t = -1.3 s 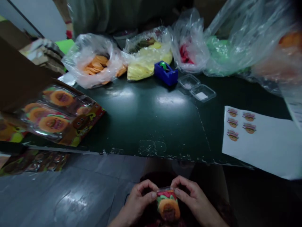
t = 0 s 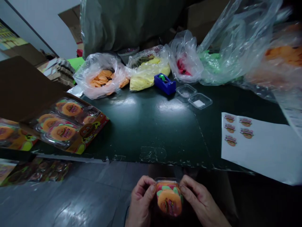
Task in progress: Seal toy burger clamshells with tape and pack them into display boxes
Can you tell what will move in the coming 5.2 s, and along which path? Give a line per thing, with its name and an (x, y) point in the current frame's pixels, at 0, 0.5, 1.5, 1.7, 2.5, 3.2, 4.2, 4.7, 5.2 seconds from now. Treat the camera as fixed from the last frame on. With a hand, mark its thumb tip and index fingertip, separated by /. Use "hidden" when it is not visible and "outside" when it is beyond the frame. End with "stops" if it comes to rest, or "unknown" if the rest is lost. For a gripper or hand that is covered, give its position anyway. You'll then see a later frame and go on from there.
toy burger in clear clamshell: (168, 198) (174, 221) (161, 171) (162, 170) outside outside outside (160, 208) (171, 220)
left hand: (155, 186)/(153, 189) (160, 204)/(162, 201) (157, 169)/(152, 160) (158, 167)/(152, 158) (170, 215)/(168, 216) (162, 223)/outside (167, 208)/(170, 215) (152, 189)/(154, 193) (164, 202)/(166, 205)
right hand: (179, 185)/(186, 200) (180, 198)/(190, 214) (178, 175)/(177, 186) (179, 172)/(178, 182) (186, 219)/outside (179, 217)/outside (169, 208)/(173, 216) (172, 208)/(180, 221) (178, 206)/(191, 226)

